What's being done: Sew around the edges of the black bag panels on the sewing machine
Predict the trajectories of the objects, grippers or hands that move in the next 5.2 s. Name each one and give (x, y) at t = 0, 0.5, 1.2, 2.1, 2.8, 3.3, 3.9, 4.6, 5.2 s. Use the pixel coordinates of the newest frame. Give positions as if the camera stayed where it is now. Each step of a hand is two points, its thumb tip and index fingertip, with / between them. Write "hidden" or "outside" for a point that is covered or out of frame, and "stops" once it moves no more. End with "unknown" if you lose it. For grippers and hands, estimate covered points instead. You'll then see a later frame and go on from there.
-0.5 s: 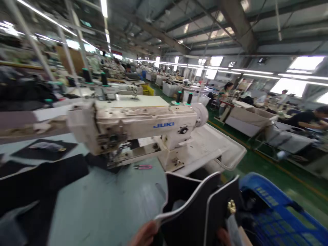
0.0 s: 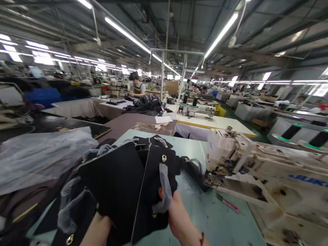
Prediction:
small black bag panel with wrapped handle: (160, 190) (144, 168) (171, 199) (176, 195) (191, 173) (191, 170) (194, 170) (193, 171) (192, 169)
large black bag panel with white edge: (115, 188) (128, 159) (135, 155) (131, 151) stops
left hand: (114, 191)/(118, 181) (108, 164)/(102, 154) (127, 167)/(129, 158) (175, 193)/(171, 188) (191, 173)/(190, 170) (194, 170)/(192, 168) (196, 181)/(192, 183) (194, 172)/(194, 180) (197, 177)/(192, 184)
right hand: (159, 189)/(158, 183) (145, 167)/(146, 166) (177, 202)/(174, 193) (213, 218)/(205, 216) (207, 184)/(204, 197) (207, 181)/(201, 194) (208, 194)/(201, 194) (207, 184)/(201, 191) (206, 183)/(200, 193)

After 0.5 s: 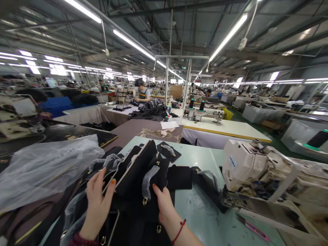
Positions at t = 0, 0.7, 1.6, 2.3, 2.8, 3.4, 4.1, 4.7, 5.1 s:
small black bag panel with wrapped handle: (153, 183) (185, 225) (190, 218) (206, 190) (206, 187) (210, 188) (209, 189) (207, 186) (206, 185)
large black bag panel with white edge: (134, 169) (142, 165) (137, 161) stops
left hand: (114, 181)/(108, 168) (135, 185)/(137, 174) (190, 218)/(183, 208) (206, 191)/(204, 186) (210, 187)/(206, 184) (214, 203)/(208, 204) (211, 191)/(210, 199) (215, 197)/(208, 206) (213, 196)/(207, 205)
right hand: (153, 184)/(154, 181) (194, 231)/(187, 216) outside (228, 207)/(224, 224) (227, 204)/(221, 219) (231, 221)/(220, 219) (228, 208)/(220, 215) (227, 206)/(219, 217) (227, 204)/(218, 215)

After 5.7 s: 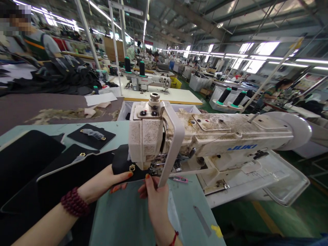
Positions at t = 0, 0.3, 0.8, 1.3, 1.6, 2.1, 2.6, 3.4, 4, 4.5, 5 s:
small black bag panel with wrapped handle: (127, 164) (126, 162) (126, 162) (127, 163) (127, 162) (127, 162) (127, 162) (125, 159) (125, 162) (117, 172) (119, 170)
white sewing machine handwheel: (297, 131) (297, 131) (297, 131) (290, 125) (287, 123) (293, 128) (294, 128) (292, 129) (291, 130) (294, 129) (297, 132)
left hand: (133, 173)/(126, 184) (134, 170)/(129, 178) (134, 173)/(124, 185) (134, 173)/(127, 181) (134, 172)/(128, 180) (134, 172)/(127, 182) (134, 172)/(128, 180) (134, 171)/(127, 180) (133, 172)/(126, 184) (131, 183)/(128, 200) (131, 180)/(129, 199)
right hand: (148, 172)/(142, 183) (147, 173)/(141, 183) (187, 190)/(182, 192) (273, 107)/(280, 115) (274, 113)/(280, 115) (272, 114)/(277, 116) (270, 113)/(277, 118) unknown

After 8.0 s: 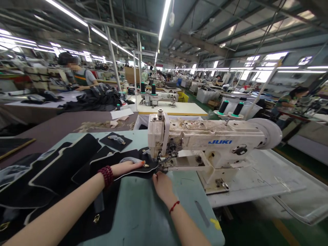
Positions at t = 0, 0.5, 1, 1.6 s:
small black bag panel with wrapped handle: (132, 165) (131, 177) stops
pink thread snips: (182, 183) (183, 190) (180, 186) (180, 186)
left hand: (145, 161)/(144, 170) (144, 177)/(148, 162) (145, 178)/(147, 164) (147, 175)/(147, 161)
right hand: (154, 176)/(156, 179) (164, 176)/(161, 180) (157, 170)/(155, 178) (157, 169)/(156, 177)

